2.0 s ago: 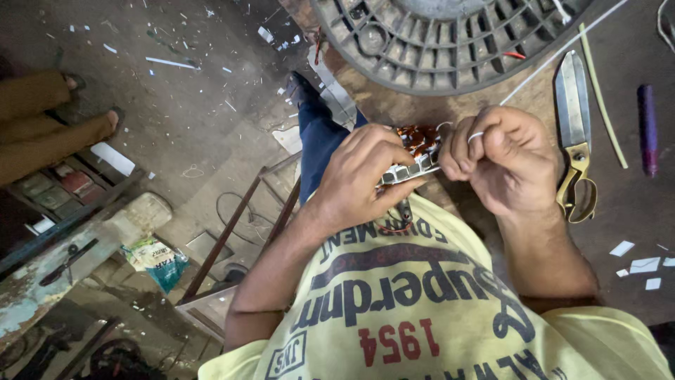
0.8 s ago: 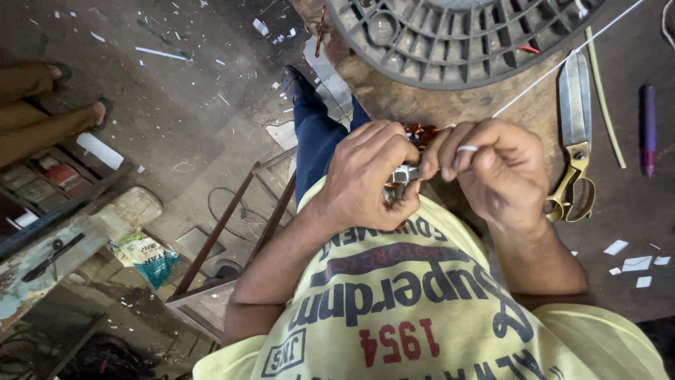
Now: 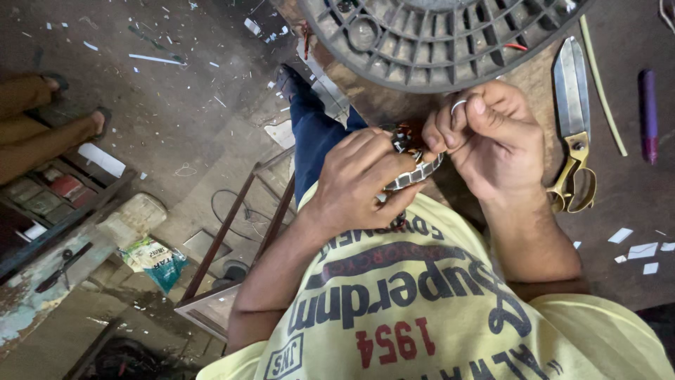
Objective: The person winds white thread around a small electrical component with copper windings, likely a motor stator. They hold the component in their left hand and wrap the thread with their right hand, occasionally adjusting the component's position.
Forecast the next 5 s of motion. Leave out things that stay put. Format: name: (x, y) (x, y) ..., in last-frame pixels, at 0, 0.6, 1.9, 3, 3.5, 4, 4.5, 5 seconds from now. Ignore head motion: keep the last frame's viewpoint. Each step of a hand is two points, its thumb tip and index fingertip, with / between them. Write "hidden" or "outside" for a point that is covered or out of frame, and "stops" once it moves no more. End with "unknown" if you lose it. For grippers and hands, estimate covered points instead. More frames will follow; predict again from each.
small stator with copper windings: (411, 160) (406, 159) (413, 149) (410, 146) (411, 153) (417, 150) (417, 161) (412, 161)
white thread: (458, 104) (510, 82) (525, 117) (491, 106) (460, 188) (565, 61) (538, 83) (535, 97)
left hand: (422, 184)/(414, 162) (415, 188)/(410, 165) (409, 196)/(414, 162) (407, 177)/(402, 142) (408, 174)/(401, 150) (423, 180)/(411, 149) (412, 182)/(408, 158) (412, 182)/(405, 161)
right hand: (485, 101)/(465, 132) (474, 128)/(460, 155) (455, 192)/(441, 204) (468, 188)/(451, 198) (471, 191)/(458, 198) (488, 197)/(466, 200) (489, 210)/(470, 210) (493, 188)/(472, 199)

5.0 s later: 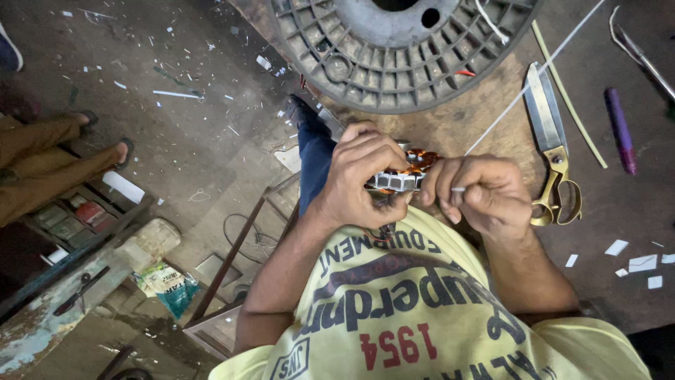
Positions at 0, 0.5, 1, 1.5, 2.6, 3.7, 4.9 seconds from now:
small stator with copper windings: (403, 172) (402, 175) (420, 177) (429, 181) (433, 168) (420, 170) (419, 162)
white thread: (505, 111) (506, 91) (516, 76) (507, 70) (503, 95) (503, 138) (492, 130)
left hand: (405, 191)/(396, 171) (406, 194)/(394, 172) (409, 197)/(404, 175) (441, 201)/(422, 177) (438, 203)/(432, 183) (419, 216)/(423, 186) (416, 191)/(421, 170)
right hand: (475, 192)/(459, 204) (457, 147)/(442, 157) (467, 109)/(455, 130) (449, 111)/(444, 133) (484, 146)/(468, 168) (464, 201)/(444, 207) (474, 209)/(452, 204)

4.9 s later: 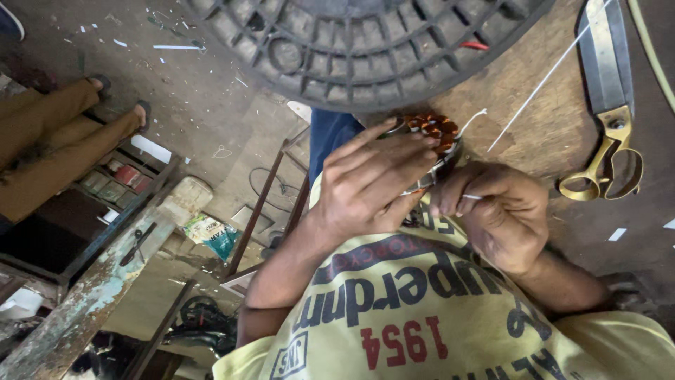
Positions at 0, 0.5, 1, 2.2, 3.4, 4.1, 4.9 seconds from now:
small stator with copper windings: (427, 146) (428, 154) (433, 155) (428, 154) (433, 145) (442, 145) (411, 153)
white thread: (529, 98) (528, 94) (539, 83) (526, 85) (538, 72) (551, 89) (531, 77)
left hand: (423, 182)/(429, 157) (430, 175)/(425, 154) (429, 174)/(428, 153) (422, 192)/(428, 152) (430, 172)/(426, 143) (427, 185)/(428, 149) (403, 199)/(404, 163)
right hand: (496, 209)/(469, 199) (503, 192)/(480, 190) (514, 177)/(484, 177) (487, 201)/(474, 199) (531, 173)/(507, 186) (482, 220)/(469, 215) (517, 179)/(488, 190)

